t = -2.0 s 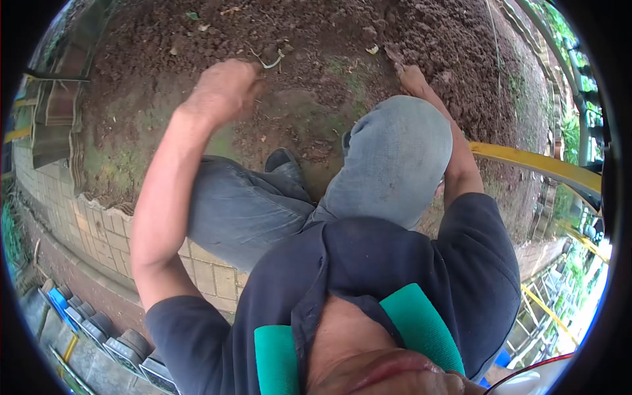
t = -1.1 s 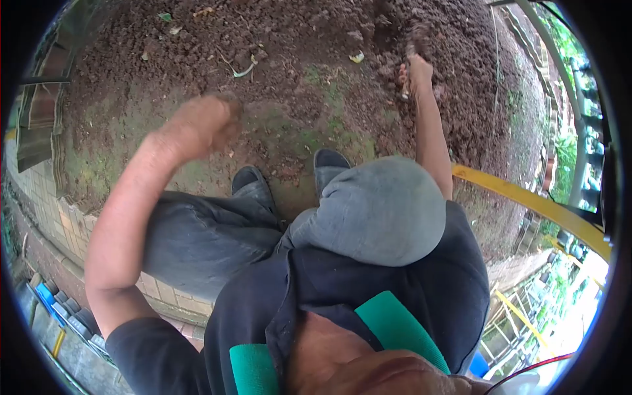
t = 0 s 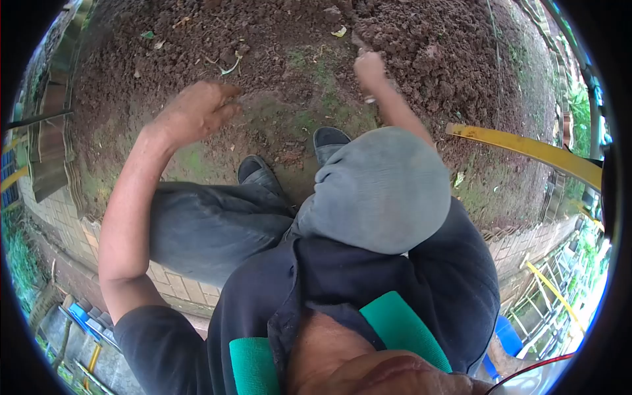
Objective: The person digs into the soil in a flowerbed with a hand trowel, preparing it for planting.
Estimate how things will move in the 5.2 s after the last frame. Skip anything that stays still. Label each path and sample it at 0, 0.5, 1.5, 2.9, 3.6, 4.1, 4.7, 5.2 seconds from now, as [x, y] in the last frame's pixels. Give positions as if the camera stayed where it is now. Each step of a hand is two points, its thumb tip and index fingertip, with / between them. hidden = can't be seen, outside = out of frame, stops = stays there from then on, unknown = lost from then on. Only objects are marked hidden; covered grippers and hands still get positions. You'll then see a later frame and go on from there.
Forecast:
muddy hand trowel: [360, 45] [379, 62] [432, 36] [387, 3] [344, 11] [355, 1] [341, 1] outside
left hand: [235, 104]/[235, 88] [225, 129]/[230, 114] [231, 85]/[232, 72] [247, 70]/[247, 62] [248, 76]/[250, 66] [226, 86]/[225, 74] [227, 81]/[232, 64] [202, 106]/[203, 86]
right hand: [361, 61]/[364, 60] [378, 80]/[382, 80] [433, 37]/[428, 40] [400, 19]/[398, 28] [346, 26]/[351, 36] [361, 10]/[364, 17] [339, 8]/[341, 17] outside

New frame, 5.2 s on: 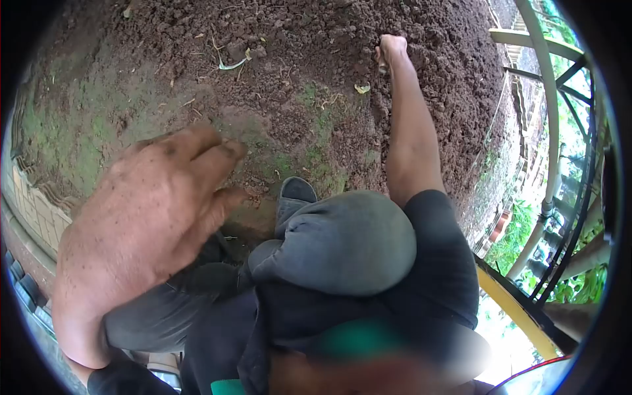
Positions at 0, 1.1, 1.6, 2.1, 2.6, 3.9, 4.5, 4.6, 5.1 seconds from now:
muddy hand trowel: [385, 39] hidden [413, 85] [469, 171] [427, 128] [434, 127] [397, 160] [403, 148] [372, 92]
left hand: [225, 199]/[228, 152] [228, 208]/[234, 161] [256, 153]/[251, 122] [256, 126]/[255, 102] [226, 133]/[221, 105] [232, 144]/[231, 117] [249, 151]/[247, 121] [252, 152]/[251, 123] [260, 155]/[258, 129]
right hand: [381, 40]/[380, 43] [381, 45]/[381, 50] [416, 89]/[410, 86] [466, 184]/[458, 182] [418, 134]/[416, 143] [428, 133]/[413, 140] [395, 177]/[391, 189] [398, 168]/[397, 176] [361, 115]/[362, 118]

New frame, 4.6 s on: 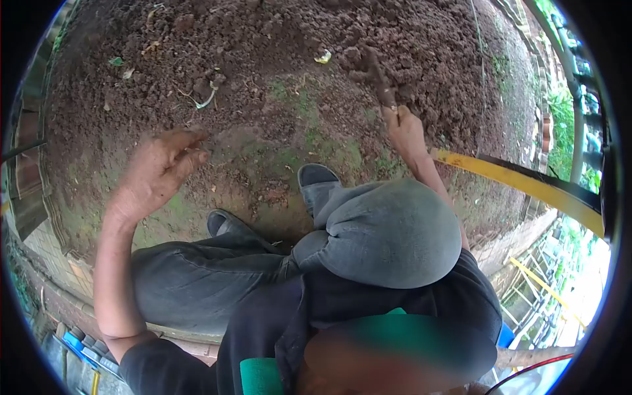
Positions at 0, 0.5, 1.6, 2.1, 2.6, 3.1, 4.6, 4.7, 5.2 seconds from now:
muddy hand trowel: [383, 89] [332, 56] [333, 74] [362, 50] [333, 103] [317, 57] [326, 112] [322, 104] [341, 75]
left hand: [205, 154]/[204, 135] [214, 154]/[213, 136] [179, 172]/[178, 152] [173, 168]/[174, 152] [331, 122]/[336, 145] [314, 70]/[326, 79] [332, 136]/[348, 149] [326, 131]/[342, 138] [349, 95]/[364, 111]
right hand: [388, 109]/[395, 119] [334, 81]/[338, 83] [338, 99]/[342, 101] [363, 59]/[363, 77] [334, 111]/[334, 123] [314, 63]/[322, 70] [325, 123]/[336, 130] [321, 115]/[331, 120] [341, 83]/[346, 97]

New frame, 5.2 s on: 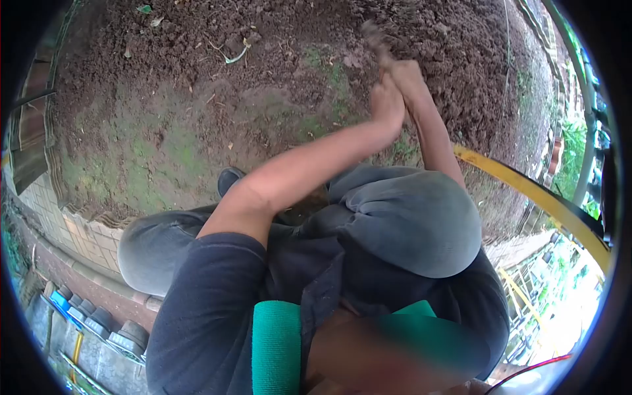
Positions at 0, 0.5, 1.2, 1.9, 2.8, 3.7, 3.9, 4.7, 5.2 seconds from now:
muddy hand trowel: [381, 53] [339, 32] [340, 74] [355, 61] [381, 39] [385, 29] [389, 93] [424, 53] [442, 23]
left hand: [388, 73]/[397, 91] [339, 45]/[350, 61] [349, 93]/[357, 105] [385, 72]/[385, 84] [413, 61]/[406, 70] [414, 54]/[413, 69] [329, 119]/[325, 98] [204, 128]/[202, 108] [194, 127]/[191, 110]
right hand: [380, 60]/[382, 75] [335, 34]/[343, 43] [337, 91]/[343, 101] [364, 73]/[358, 84] [388, 73]/[376, 82] [387, 31]/[381, 45] [393, 98]/[398, 116] [421, 59]/[424, 75] [427, 23]/[429, 31]

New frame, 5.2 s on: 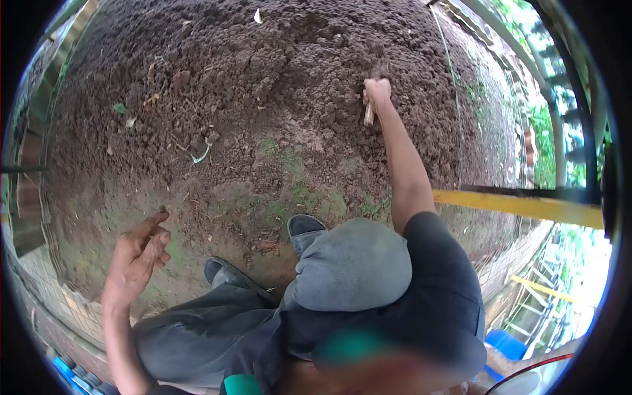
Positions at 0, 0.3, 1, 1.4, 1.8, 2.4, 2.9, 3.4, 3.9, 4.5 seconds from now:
muddy hand trowel: [377, 76] [348, 30] [347, 28] [315, 14] [366, 63] [424, 144] [412, 144] [397, 134] [330, 185] [331, 151]
left hand: [167, 235]/[165, 218] [132, 250]/[133, 237] [120, 256]/[122, 252] [128, 266]/[130, 260] [139, 254]/[146, 241] [145, 255]/[147, 240] [155, 259]/[158, 247] [150, 261]/[151, 248] [157, 269]/[160, 258] [152, 267]/[157, 258]
right hand: [363, 81]/[367, 89] [348, 40]/[352, 40] [353, 36]/[355, 41] [321, 24]/[326, 22] [364, 70]/[369, 71] [412, 147]/[413, 152] [406, 160]/[410, 162] [383, 144]/[386, 149] [343, 207]/[344, 203] [339, 170]/[343, 171]

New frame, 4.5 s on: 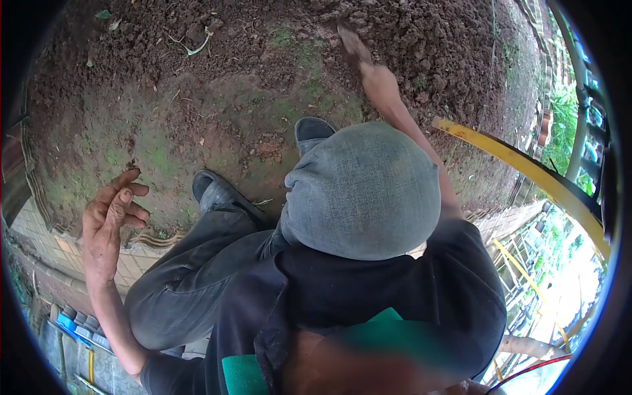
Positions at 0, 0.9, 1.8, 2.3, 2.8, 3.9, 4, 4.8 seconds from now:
muddy hand trowel: [358, 52] [358, 35] [387, 44] [327, 22] [361, 46] [377, 63] [383, 32] [405, 2]
left hand: [124, 188]/[134, 174] [123, 186]/[128, 173] [131, 197]/[136, 182] [126, 195]/[131, 173] [128, 198]/[134, 177] [137, 195]/[140, 179] [139, 200]/[142, 184] [139, 221]/[144, 197]
right hand: [364, 75]/[368, 77] [362, 45]/[369, 53] [394, 57]/[404, 81] [330, 30]/[341, 42] [365, 56]/[377, 69] [391, 78]/[395, 97] [392, 54]/[393, 71] [397, 13]/[399, 37]

